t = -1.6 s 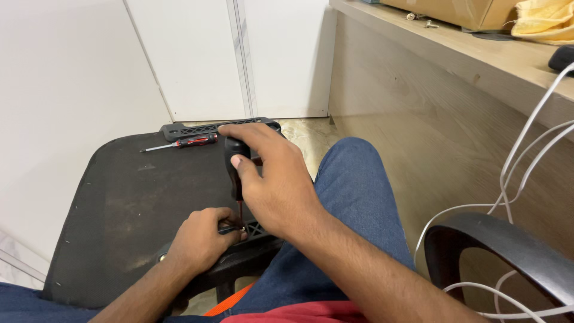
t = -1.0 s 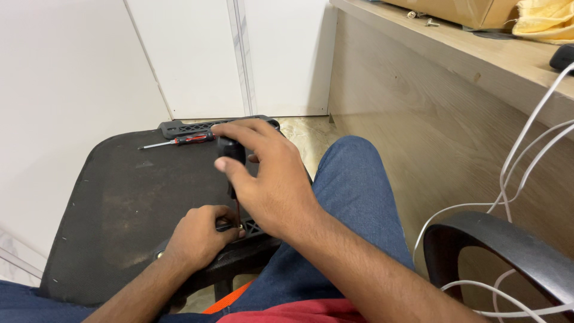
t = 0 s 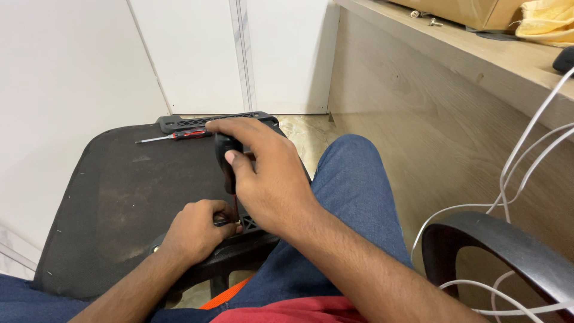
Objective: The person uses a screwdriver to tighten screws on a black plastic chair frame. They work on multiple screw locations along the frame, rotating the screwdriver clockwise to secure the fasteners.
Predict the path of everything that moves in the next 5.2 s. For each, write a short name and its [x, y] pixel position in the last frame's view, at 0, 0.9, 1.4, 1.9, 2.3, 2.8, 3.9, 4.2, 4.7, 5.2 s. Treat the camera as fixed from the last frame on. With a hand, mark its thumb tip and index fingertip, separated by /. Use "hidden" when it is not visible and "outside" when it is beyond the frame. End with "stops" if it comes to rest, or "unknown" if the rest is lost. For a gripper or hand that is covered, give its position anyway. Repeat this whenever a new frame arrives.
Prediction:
black-handled screwdriver: [230, 169] [246, 167] [237, 169] [235, 171] [243, 166] [242, 167] [228, 172] [230, 170] [230, 174] [236, 173]
right hand: [232, 153]/[211, 129] [251, 148]/[235, 118] [243, 147]/[222, 121] [236, 148]/[214, 127] [247, 146]/[231, 109] [243, 148]/[226, 115] [225, 154]/[208, 131] [224, 153]/[211, 130] [214, 167]/[208, 137] [218, 156]/[215, 136]

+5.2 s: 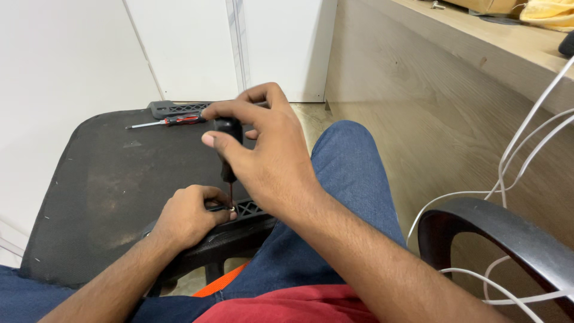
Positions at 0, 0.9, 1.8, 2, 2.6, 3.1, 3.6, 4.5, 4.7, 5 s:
right hand: [210, 138]/[207, 118] [217, 140]/[201, 111] [233, 133]/[212, 103] [218, 142]/[204, 112] [204, 143]/[194, 109] [225, 139]/[207, 110] [230, 139]/[211, 109] [241, 131]/[213, 102] [214, 144]/[203, 114] [235, 134]/[210, 106]

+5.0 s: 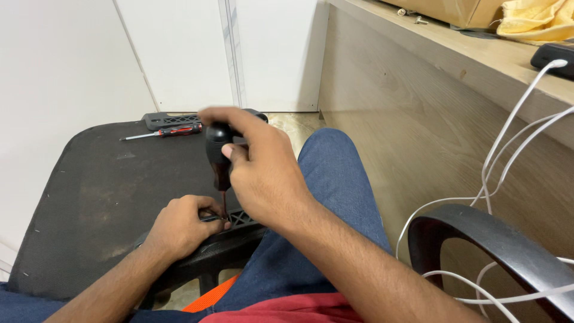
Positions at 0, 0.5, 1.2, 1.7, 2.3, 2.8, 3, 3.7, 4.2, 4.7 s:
right hand: [226, 146]/[201, 119] [218, 146]/[195, 121] [207, 157]/[204, 127] [204, 158]/[203, 119] [208, 150]/[199, 120] [224, 146]/[204, 108] [209, 151]/[203, 122] [207, 158]/[206, 130] [218, 158]/[209, 130] [213, 149]/[199, 116]

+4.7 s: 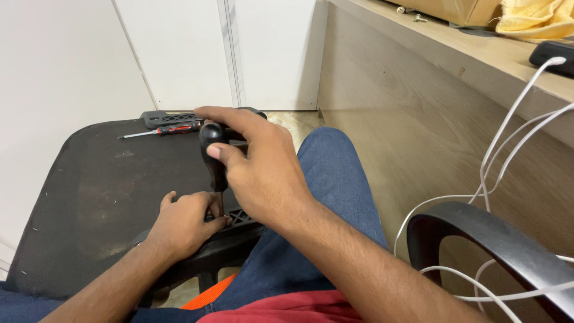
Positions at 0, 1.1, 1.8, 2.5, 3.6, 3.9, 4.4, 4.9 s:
right hand: [211, 147]/[197, 114] [222, 154]/[205, 126] [211, 154]/[206, 133] [232, 147]/[208, 122] [214, 145]/[197, 124] [216, 143]/[206, 101] [221, 145]/[204, 104] [215, 151]/[207, 124]

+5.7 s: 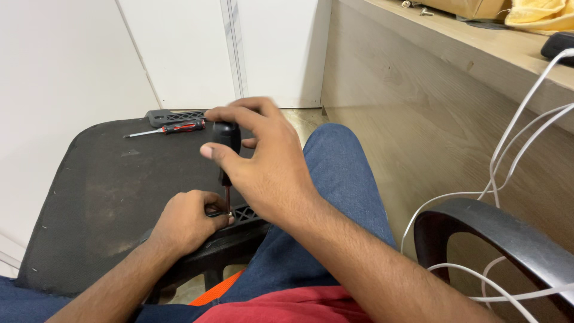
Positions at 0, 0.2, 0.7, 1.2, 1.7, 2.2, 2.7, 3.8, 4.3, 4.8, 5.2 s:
right hand: [211, 149]/[208, 120] [226, 146]/[217, 114] [207, 155]/[214, 132] [211, 145]/[209, 119] [206, 145]/[207, 119] [216, 146]/[216, 122] [219, 141]/[217, 121] [212, 152]/[207, 134] [214, 151]/[213, 131] [221, 148]/[208, 131] [205, 156]/[207, 135]

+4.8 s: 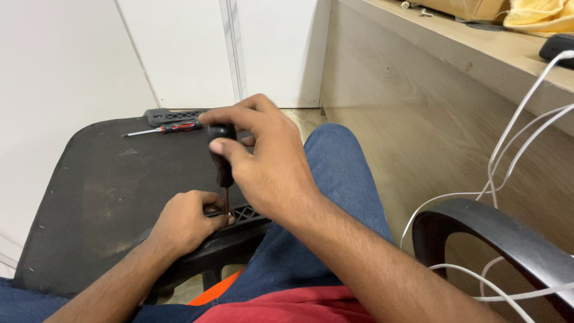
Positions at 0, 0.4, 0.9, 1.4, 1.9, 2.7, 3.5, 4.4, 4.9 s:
right hand: [219, 148]/[206, 130] [204, 155]/[205, 134] [193, 156]/[199, 125] [201, 156]/[198, 127] [221, 145]/[209, 120] [218, 147]/[210, 129] [218, 146]/[206, 119] [216, 141]/[214, 128] [199, 157]/[198, 128]

